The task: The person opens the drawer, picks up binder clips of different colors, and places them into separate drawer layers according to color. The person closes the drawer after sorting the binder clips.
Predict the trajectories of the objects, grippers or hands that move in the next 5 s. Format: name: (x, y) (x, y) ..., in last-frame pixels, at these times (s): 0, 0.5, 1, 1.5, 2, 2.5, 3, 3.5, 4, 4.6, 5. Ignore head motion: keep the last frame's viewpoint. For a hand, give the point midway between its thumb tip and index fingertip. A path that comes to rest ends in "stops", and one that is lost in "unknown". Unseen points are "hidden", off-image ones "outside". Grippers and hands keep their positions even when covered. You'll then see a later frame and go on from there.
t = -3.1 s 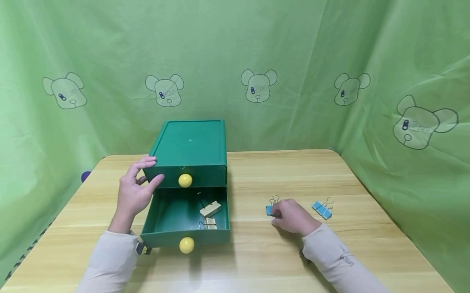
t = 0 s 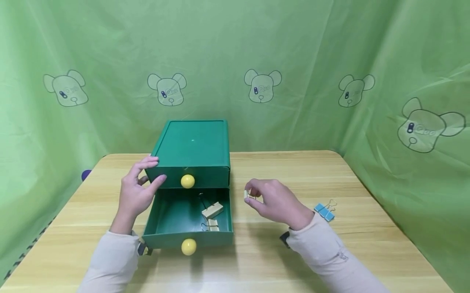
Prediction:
small yellow binder clip: (248, 195) (241, 195) (232, 197) (223, 201) (215, 202) (213, 205) (223, 223) (223, 223) hidden hidden hidden
green drawer with yellow knob: (189, 224) (189, 224) (189, 224) (189, 224) (189, 224) (189, 224) (189, 224) (188, 221) (191, 208) (193, 195) (193, 195)
left hand: (174, 169) (173, 169) (174, 169) (174, 169) (175, 171) (166, 175) (159, 201) (162, 204) (169, 190) (171, 173) (188, 161)
right hand: (257, 195) (251, 195) (242, 198) (233, 202) (226, 203) (225, 202) (244, 185) (243, 201) (240, 192) (239, 188) (208, 217)

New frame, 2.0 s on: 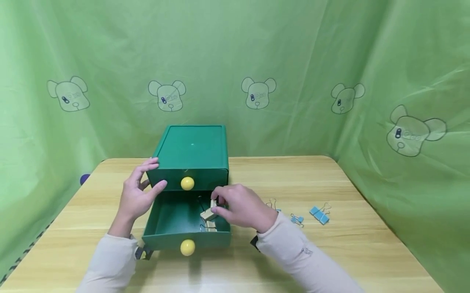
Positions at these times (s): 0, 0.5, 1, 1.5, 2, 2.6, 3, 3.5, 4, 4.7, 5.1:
small yellow binder clip: (214, 203) (211, 206) (221, 224) (221, 224) hidden hidden hidden hidden hidden hidden hidden
green drawer with yellow knob: (188, 225) (188, 225) (188, 225) (187, 222) (190, 210) (192, 197) stops
green drawer with yellow knob: hidden hidden hidden hidden hidden (193, 214) (193, 213) (192, 216) (191, 230) (190, 235) (190, 236)
left hand: (175, 174) (166, 177) (159, 202) (161, 205) (168, 192) (170, 175) (187, 164) stops
right hand: (224, 204) (223, 204) (241, 187) (240, 203) (237, 194) (237, 190) (206, 219) (200, 227) (199, 254) (200, 265) (203, 262)

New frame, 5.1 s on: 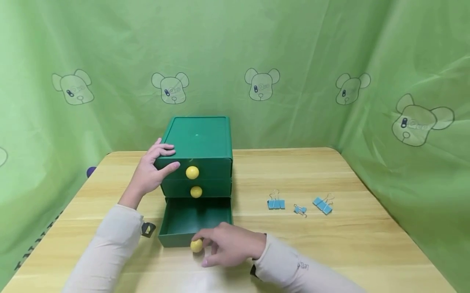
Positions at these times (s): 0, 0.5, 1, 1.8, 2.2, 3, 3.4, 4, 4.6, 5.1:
large blue binder clip: (276, 203) (276, 203) (275, 204) (275, 204) (274, 202) (273, 197) (271, 196) (265, 194) (258, 196) (250, 197)
right hand: (209, 251) (230, 217) (264, 193) (283, 204) (283, 203) (282, 196) (279, 195) (274, 194) (267, 194) (259, 196)

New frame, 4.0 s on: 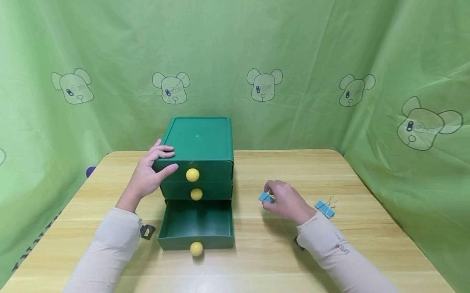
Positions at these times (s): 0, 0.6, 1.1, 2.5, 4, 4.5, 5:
large blue binder clip: (267, 197) (259, 199) (251, 200) (229, 206) (218, 218) stops
right hand: (276, 197) (269, 197) (260, 199) (238, 205) (230, 205) (237, 203) (252, 200)

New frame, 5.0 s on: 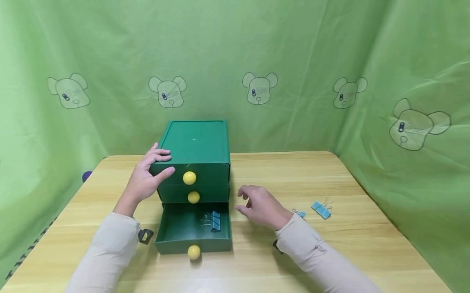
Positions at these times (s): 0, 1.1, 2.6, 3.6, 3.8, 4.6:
small blue binder clip: (297, 212) hidden (295, 214) (295, 214) (296, 212) (288, 208)
right hand: (249, 202) (284, 203) (309, 215) (307, 210) (305, 209) (295, 207)

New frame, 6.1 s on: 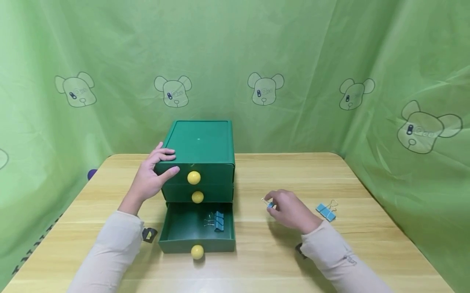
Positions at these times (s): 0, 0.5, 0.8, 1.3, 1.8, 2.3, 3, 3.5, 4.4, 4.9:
small blue binder clip: (269, 204) (261, 203) (255, 202) (248, 204) (241, 205) (232, 207) (227, 223) (224, 236) stops
right hand: (277, 203) (268, 202) (264, 202) (256, 203) (248, 205) (240, 207) (235, 209) (241, 208) (273, 199) (287, 200)

